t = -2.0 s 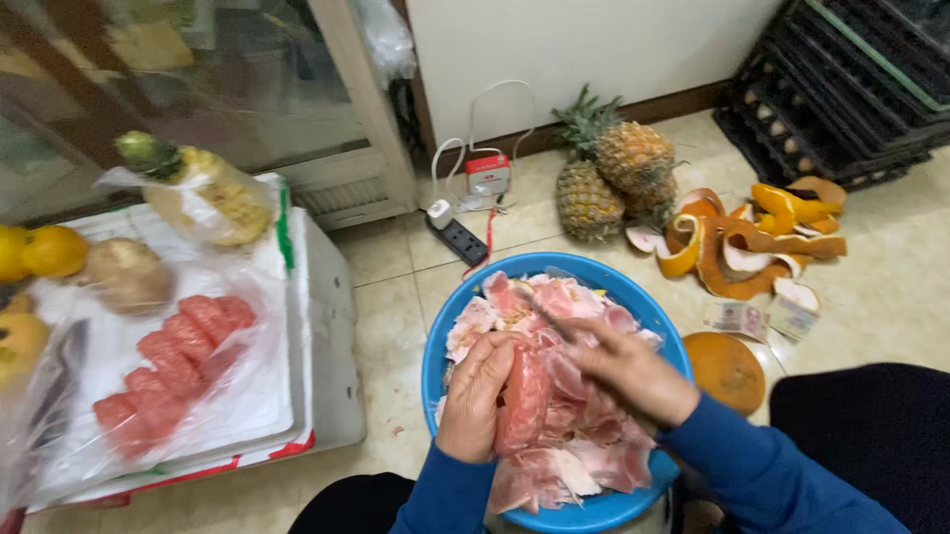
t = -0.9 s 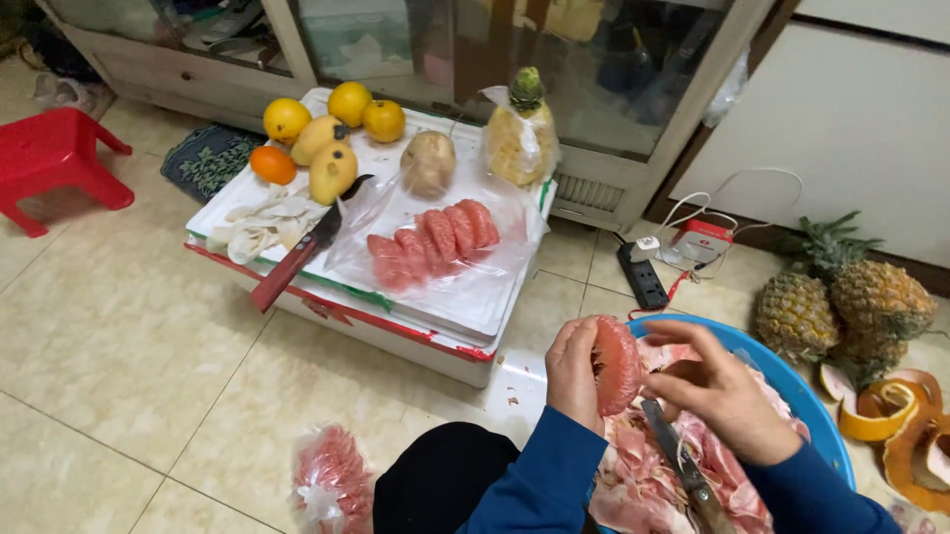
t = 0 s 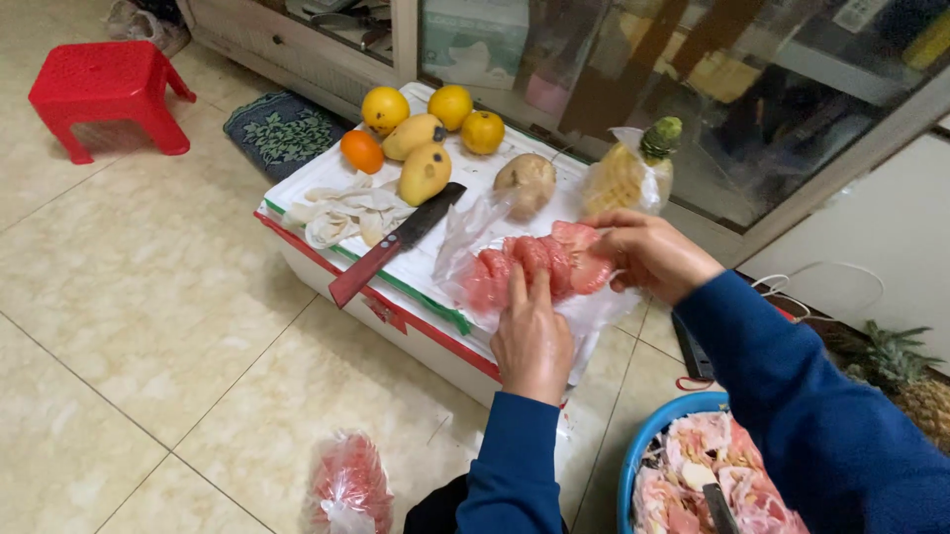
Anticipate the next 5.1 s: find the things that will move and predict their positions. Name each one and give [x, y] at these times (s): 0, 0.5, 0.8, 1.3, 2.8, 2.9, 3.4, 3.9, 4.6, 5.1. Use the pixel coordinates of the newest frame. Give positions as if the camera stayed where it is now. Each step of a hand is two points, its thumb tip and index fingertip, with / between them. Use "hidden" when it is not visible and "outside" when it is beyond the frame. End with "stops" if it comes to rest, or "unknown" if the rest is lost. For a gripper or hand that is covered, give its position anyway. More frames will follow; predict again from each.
dark-bladed knife with wooden handle: [720, 512] [720, 512] [720, 512] [720, 512] outside outside [859, 531] outside outside outside
peeled pink pomelo segment: [582, 257] [525, 258] [522, 265] hidden hidden hidden hidden hidden hidden hidden
pomelo segment with pale membrane: hidden hidden hidden hidden [780, 484] [785, 481] [783, 464] [771, 431] [788, 444] [801, 445]
left hand: [551, 317]/[545, 275] [551, 329]/[548, 311] [557, 325]/[551, 309] [584, 306]/[589, 270] [777, 532]/[780, 522] [783, 526]/[780, 519] [783, 453]/[773, 433] [769, 396]/[773, 398] [789, 407]/[791, 412] [800, 417]/[807, 415]
right hand: [599, 248]/[589, 226] [511, 239]/[517, 229] [515, 244]/[530, 234] [688, 282]/[673, 271] outside outside outside/[877, 518] outside/[818, 516] outside outside/[869, 527]

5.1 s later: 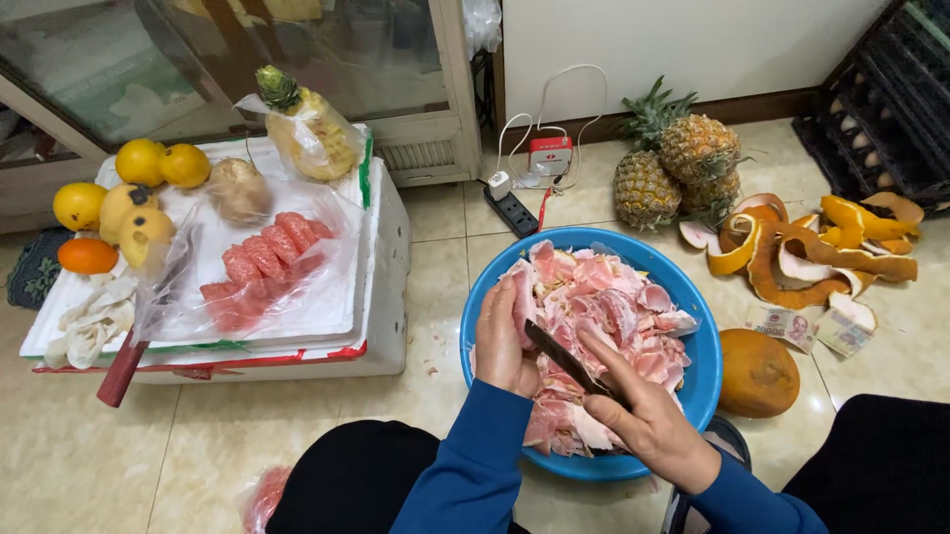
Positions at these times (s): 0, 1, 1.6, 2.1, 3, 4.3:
dark-bladed knife with wooden handle: [574, 369] [572, 359] [593, 381] [584, 375] [591, 357] [597, 357]
pomelo segment with pale membrane: [522, 304] [567, 320] [541, 312] [531, 309] [586, 324] [580, 335]
left hand: [503, 285]/[520, 277] [551, 305]/[565, 296] [527, 290]/[539, 281] [514, 290]/[523, 280] [566, 308]/[576, 314] [562, 306]/[573, 305]

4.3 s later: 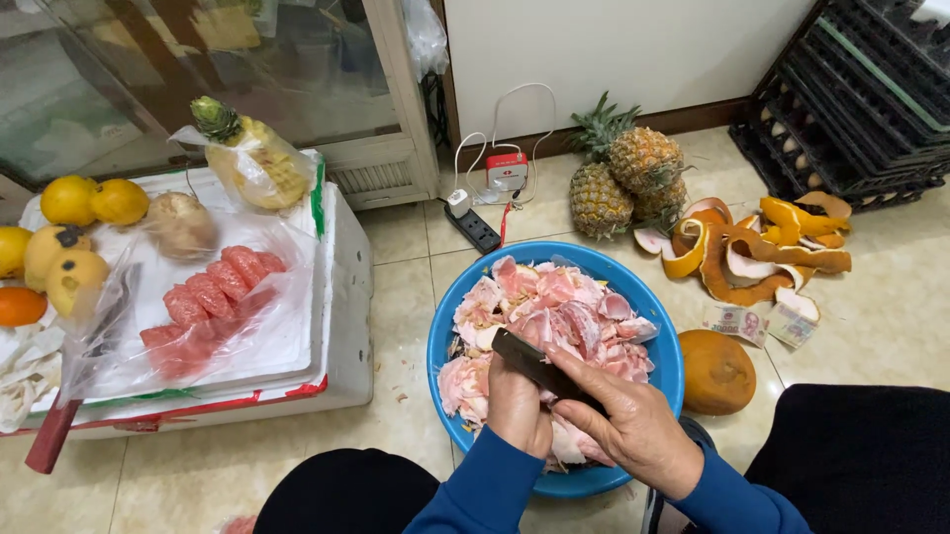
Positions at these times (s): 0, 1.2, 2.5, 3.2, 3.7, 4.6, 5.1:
dark-bladed knife with wooden handle: [552, 377] [660, 337] [575, 369] [570, 375] stops
pomelo segment with pale membrane: [540, 353] [553, 366] [552, 382] [541, 372] [536, 362] [548, 379] [556, 383]
left hand: [520, 325]/[532, 323] [546, 336]/[557, 321] [543, 343]/[550, 328] [526, 337]/[537, 320] [520, 331]/[528, 316] [535, 346]/[545, 340] [544, 350]/[546, 338]
right hand: [562, 414]/[553, 358] [669, 320]/[638, 299] [577, 402]/[571, 332] [577, 409]/[568, 340] [572, 415]/[567, 341] [576, 416]/[568, 346] [578, 411]/[570, 360]

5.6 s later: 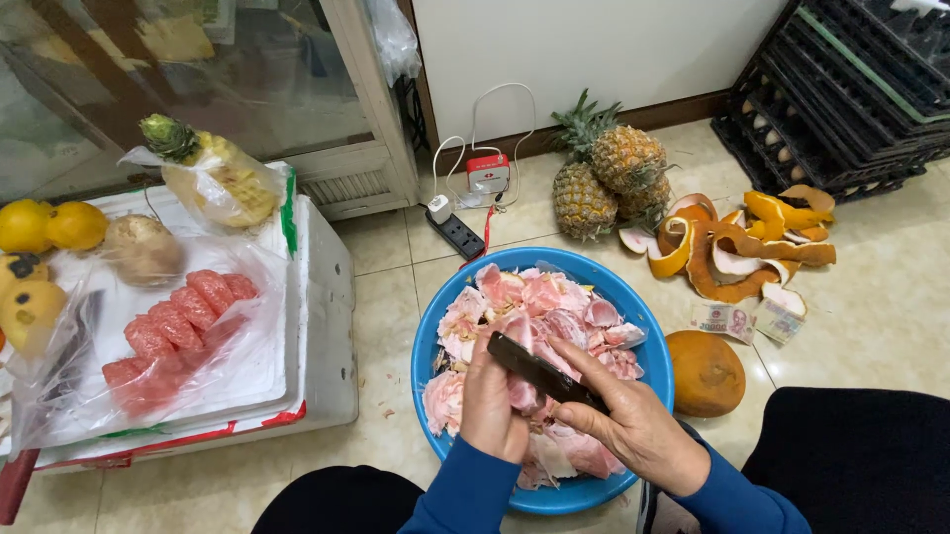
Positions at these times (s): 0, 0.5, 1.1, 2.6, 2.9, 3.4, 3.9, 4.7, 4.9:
dark-bladed knife with wooden handle: [551, 378] [558, 370] [595, 369] [600, 355] [556, 394] [556, 390] [555, 382] [566, 366] [563, 376]
pomelo segment with pale membrane: [522, 374] [532, 379] [546, 381] [508, 355] [504, 349] [510, 356] [518, 361] [548, 387] [529, 375]
left hand: [507, 334]/[512, 323] [514, 338]/[527, 319] [542, 350]/[547, 331] [495, 323]/[512, 315] [486, 321]/[495, 313] [493, 320]/[509, 316] [498, 328]/[512, 323] [533, 346]/[552, 355] [502, 334]/[525, 328]
right hand: [558, 417]/[552, 345] [565, 409]/[559, 339] [603, 378]/[574, 344] [608, 376]/[592, 307] [560, 431]/[547, 357] [563, 426]/[554, 355] [561, 422]/[556, 347] [570, 407]/[574, 342] [567, 417]/[567, 348]

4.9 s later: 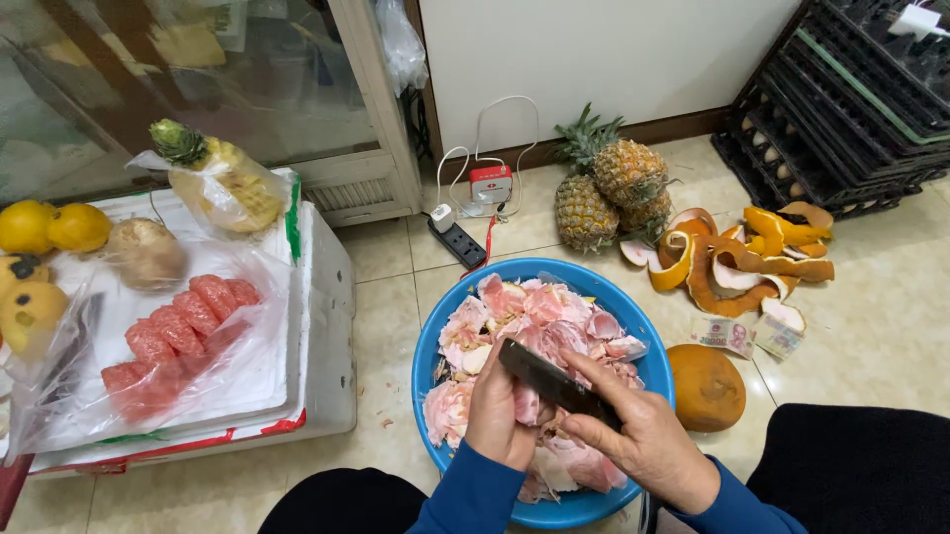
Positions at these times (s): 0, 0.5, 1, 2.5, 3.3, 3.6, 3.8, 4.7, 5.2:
left hand: [502, 344]/[525, 338] [519, 353]/[538, 346] [497, 338]/[509, 330] [534, 349]/[548, 362] [517, 352]/[537, 367] [515, 350]/[525, 337] [499, 342]/[519, 332] [531, 354]/[542, 346] [525, 357]/[542, 363]

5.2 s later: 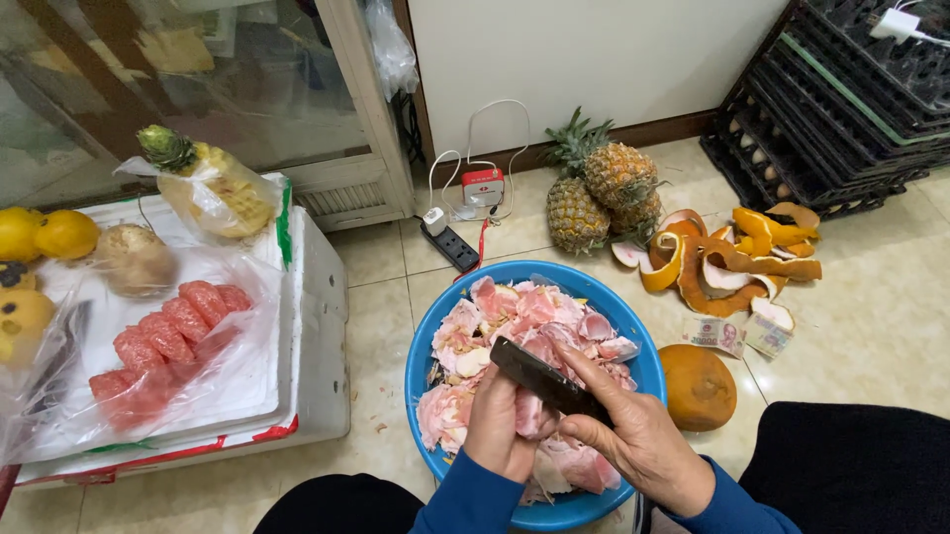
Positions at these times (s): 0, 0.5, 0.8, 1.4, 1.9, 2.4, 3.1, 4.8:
dark-bladed knife with wooden handle: [554, 386] [571, 365] [560, 375] [544, 393] [538, 397] [543, 388] [548, 407] hidden
pomelo segment with pale membrane: [530, 398] [524, 389] [521, 390] [524, 389] [526, 382] [526, 394] [502, 352] hidden
left hand: [516, 359]/[534, 364] [514, 346]/[529, 349] [508, 349]/[520, 349] [506, 354]/[516, 377] [507, 353]/[525, 344] [504, 351]/[529, 344] [479, 327]/[501, 321] unknown
right hand: [559, 432]/[559, 350] [574, 404]/[568, 340] [567, 413]/[559, 351] [551, 429]/[542, 370] [543, 431]/[536, 369] [551, 419]/[545, 364] [562, 438]/[541, 373] unknown

